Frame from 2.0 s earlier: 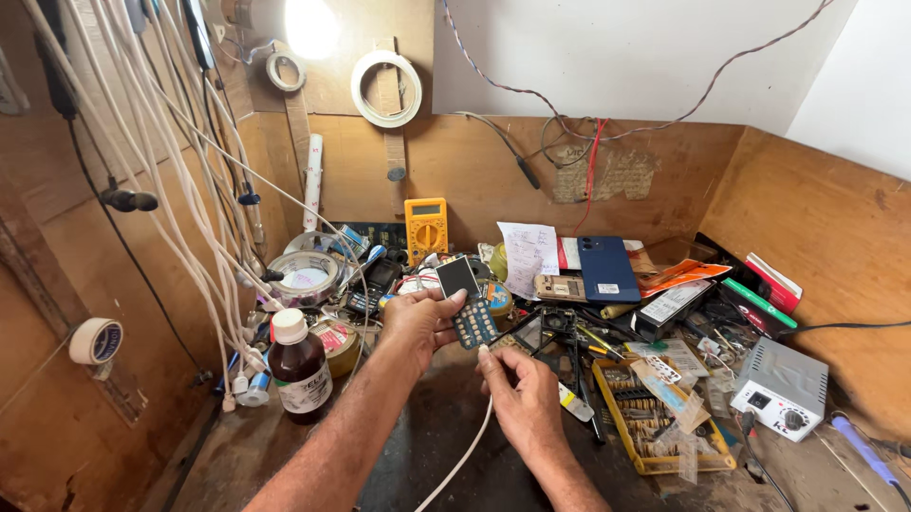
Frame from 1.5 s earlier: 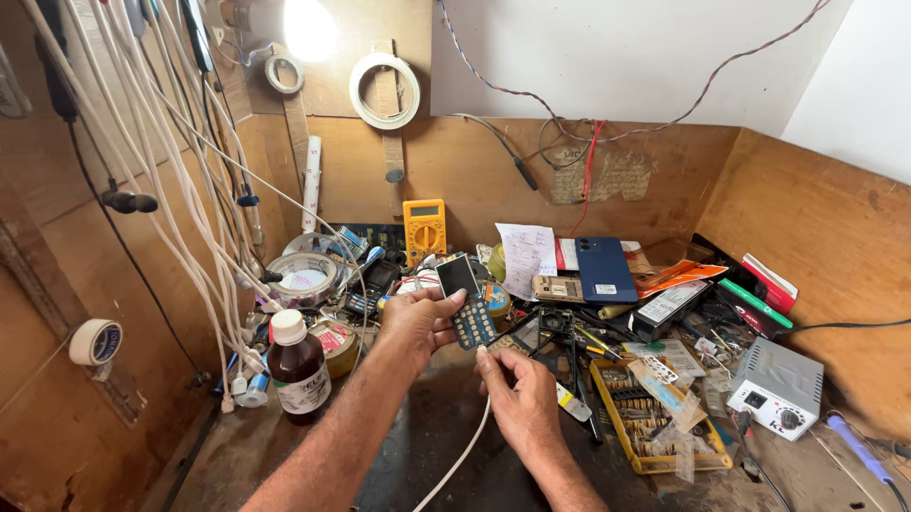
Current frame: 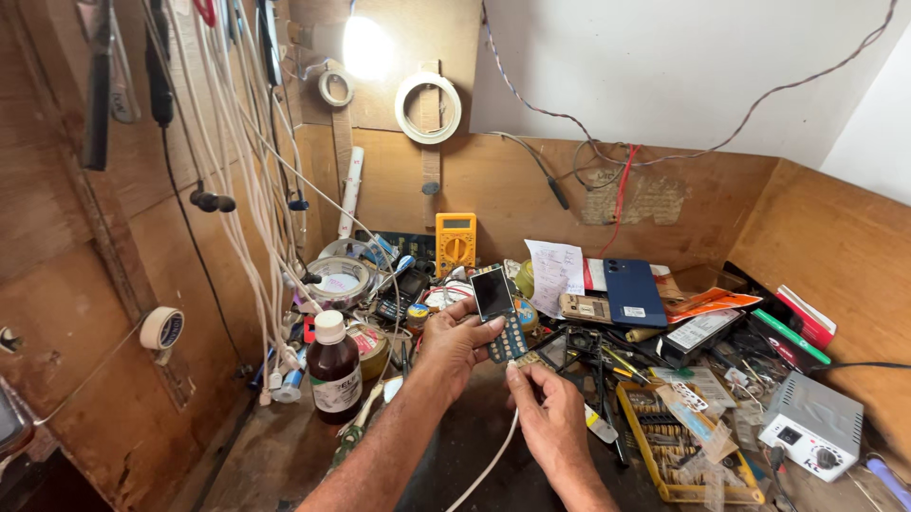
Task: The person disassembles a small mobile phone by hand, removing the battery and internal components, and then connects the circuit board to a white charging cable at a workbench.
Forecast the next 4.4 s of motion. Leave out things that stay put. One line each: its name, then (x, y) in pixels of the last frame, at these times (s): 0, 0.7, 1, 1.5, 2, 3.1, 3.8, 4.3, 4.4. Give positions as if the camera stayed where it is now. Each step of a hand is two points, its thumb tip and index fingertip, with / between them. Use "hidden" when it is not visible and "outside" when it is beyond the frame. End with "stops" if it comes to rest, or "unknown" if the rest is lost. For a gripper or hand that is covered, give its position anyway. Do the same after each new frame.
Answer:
small phone circuit board: (500, 313) (499, 319) (501, 319) (498, 318) (496, 322) (495, 321) (500, 309) (466, 318) (469, 325)
white charging cable: (501, 449) (501, 449) (498, 448) (499, 449) (497, 449) (495, 452) (500, 439) (488, 427) (488, 427)
left hand: (500, 321)/(493, 300) (500, 323)/(495, 304) (502, 328)/(503, 322) (501, 330)/(501, 326) (500, 332)/(496, 333) (495, 331)/(490, 324) (493, 317)/(490, 310) (460, 305)/(481, 303) (464, 313)/(483, 312)
right hand: (511, 369)/(511, 391) (510, 370)/(507, 389) (513, 368)/(509, 387) (511, 369)/(510, 389) (511, 368)/(508, 386) (512, 369)/(508, 390) (513, 363)/(512, 371) (511, 338)/(511, 352) (512, 330)/(507, 340)

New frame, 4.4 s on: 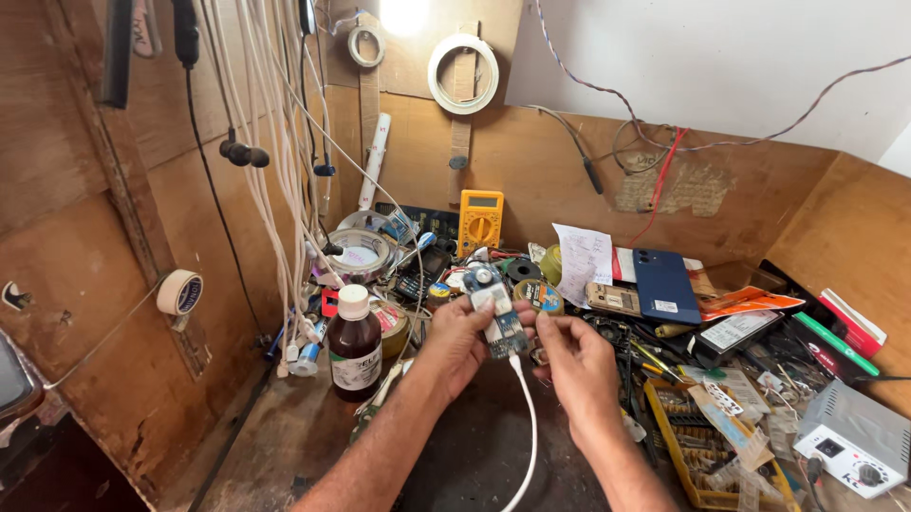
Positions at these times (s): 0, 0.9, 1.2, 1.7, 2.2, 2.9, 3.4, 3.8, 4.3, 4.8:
small phone circuit board: (494, 310) (502, 316) (501, 262) (522, 310) (523, 319) (512, 345) (510, 346) (508, 345) (514, 352) (514, 353)
yellow precision screwdriver: (651, 358) (651, 358) (651, 358) (648, 336) (685, 325) (576, 347) (570, 351) (551, 369) (580, 360) (573, 362)
small square metal shield cover: (488, 300) (502, 306) (502, 254) (525, 303) (524, 311) (512, 337) (511, 340) (512, 344) stops
left hand: (489, 298)/(509, 297) (485, 290)/(512, 300) (482, 238)/(504, 250) (512, 294)/(522, 290) (509, 296)/(513, 274) (499, 315)/(504, 308) (501, 318)/(507, 317) stops
right hand: (541, 319)/(533, 329) (622, 323)/(626, 323) (659, 323)/(661, 324) (646, 352)/(650, 332) (702, 341)/(696, 335) (541, 343)/(543, 341) (536, 345)/(540, 344) (523, 355)/(532, 350) (545, 350)/(549, 350) (535, 353)/(541, 353)

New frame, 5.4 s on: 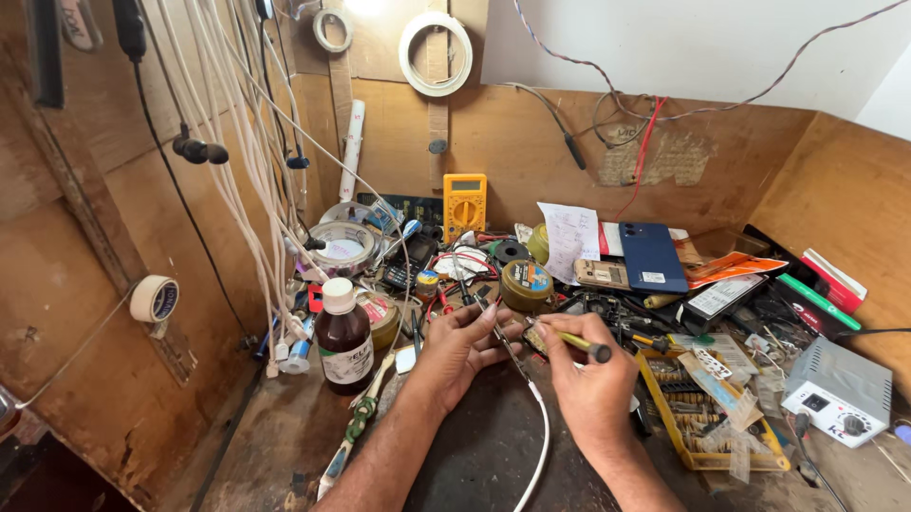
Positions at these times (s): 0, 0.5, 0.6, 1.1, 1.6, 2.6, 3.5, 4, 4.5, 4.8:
yellow precision screwdriver: (574, 340) (532, 319) (531, 321) (544, 316) (648, 305) (639, 330) stops
small square metal shield cover: (503, 334) (508, 327) (509, 326) (514, 319) (616, 327) stops
left hand: (489, 311)/(497, 307) (490, 312)/(502, 308) (490, 313)/(501, 307) (486, 309)/(500, 303) (470, 301)/(497, 300) (466, 300)/(495, 299) (488, 320)/(499, 303) (467, 303)/(496, 303) (488, 317)/(503, 309) (489, 315)/(508, 313)
right hand: (543, 329)/(550, 325) (504, 325)/(519, 325) (500, 327)/(518, 330) (533, 320)/(539, 322) (636, 315)/(652, 309) (495, 327)/(500, 323) (584, 301)/(556, 306) (545, 355)/(533, 359) (515, 355)/(507, 377) (515, 358)/(508, 380)

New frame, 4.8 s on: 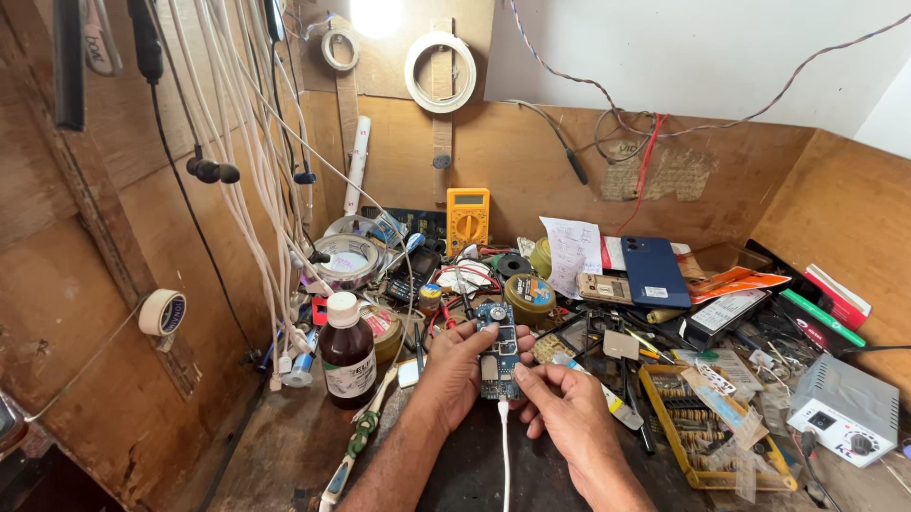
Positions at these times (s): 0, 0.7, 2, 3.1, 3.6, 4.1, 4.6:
small phone circuit board: (498, 350) (493, 354) (499, 352) (501, 327) (503, 330) (500, 330) (498, 321)
white charging cable: (507, 457) (507, 457) (507, 457) (527, 465) (533, 469) (530, 471) (523, 455)
left hand: (494, 326)/(513, 325) (503, 334)/(510, 328) (456, 301)/(518, 321) (515, 343)/(518, 336) (505, 338)/(511, 333) (506, 341)/(504, 325) (504, 334)/(503, 315)
right hand: (520, 370)/(513, 392) (516, 373)/(510, 393) (523, 372)/(513, 391) (517, 384)/(498, 405) (524, 384)/(506, 410) (522, 384)/(504, 408) (515, 378)/(502, 393)

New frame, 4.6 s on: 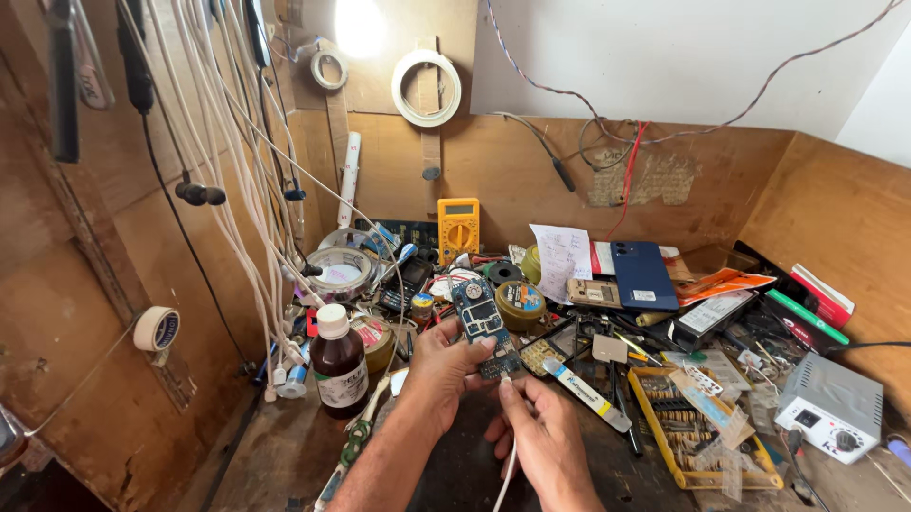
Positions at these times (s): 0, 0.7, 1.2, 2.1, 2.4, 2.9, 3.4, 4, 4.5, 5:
small phone circuit board: (485, 329) (484, 334) (482, 334) (481, 329) (481, 327) (484, 324) (443, 302) (477, 286) (425, 276) (431, 327)
white charging cable: (512, 459) (511, 461) (509, 466) (506, 467) (507, 465) (506, 463) (517, 467) (497, 450) (403, 407) (407, 269)
left hand: (491, 341)/(490, 322) (487, 349)/(488, 332) (484, 350)/(482, 331) (479, 346)/(483, 326) (489, 352)/(485, 327) (507, 359)/(495, 341) (471, 328)/(463, 327) (499, 327)/(487, 320) (455, 322)/(444, 313) (458, 369)/(450, 359)
right hand: (503, 384)/(491, 399) (498, 378)/(490, 399) (496, 382)/(490, 402) (498, 379)/(488, 399) (498, 379)/(489, 400) (498, 378)/(490, 398) (512, 379)/(502, 401) (496, 375)/(492, 396) (481, 259)/(468, 264) (449, 226)/(439, 227)

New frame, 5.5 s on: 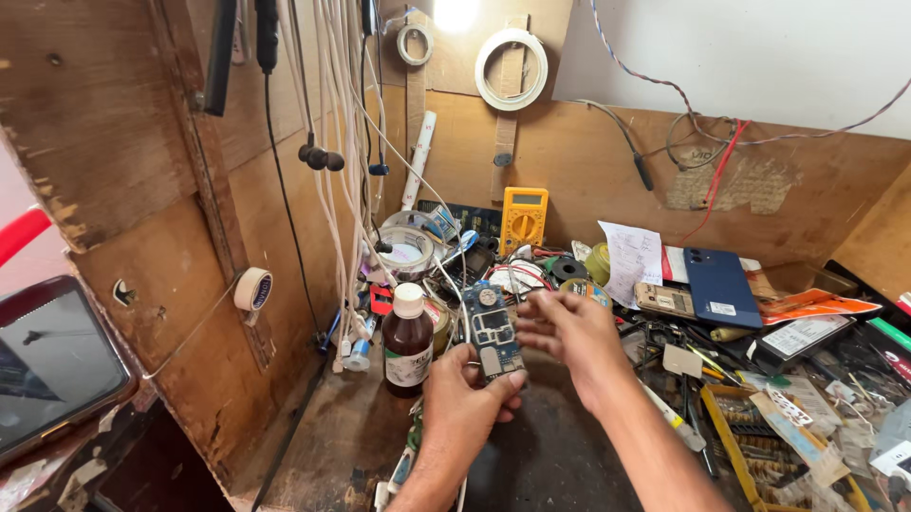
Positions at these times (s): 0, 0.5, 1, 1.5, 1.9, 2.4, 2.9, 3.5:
small phone circuit board: (494, 336) (547, 345) (546, 358) (543, 369) (540, 381) (535, 401) stops
white charging cable: (465, 321) (465, 321) (483, 341) (495, 343) (542, 440) outside outside outside
black smartphone in a case: (47, 363) (47, 363) (47, 363) (47, 363) (47, 363) (47, 363) (98, 336) outside
left hand: (518, 376)/(506, 364) (556, 396)/(522, 375) (476, 400)/(475, 371) (490, 394)/(488, 367) (493, 494)/(507, 460) (57, 331)/outside (154, 339)/(1, 295) outside
right hand: (543, 293)/(527, 301) (546, 339)/(552, 321) (546, 343)/(563, 334) (503, 335)/(502, 350) (565, 310)/(557, 306) (207, 458)/(201, 495) outside outside

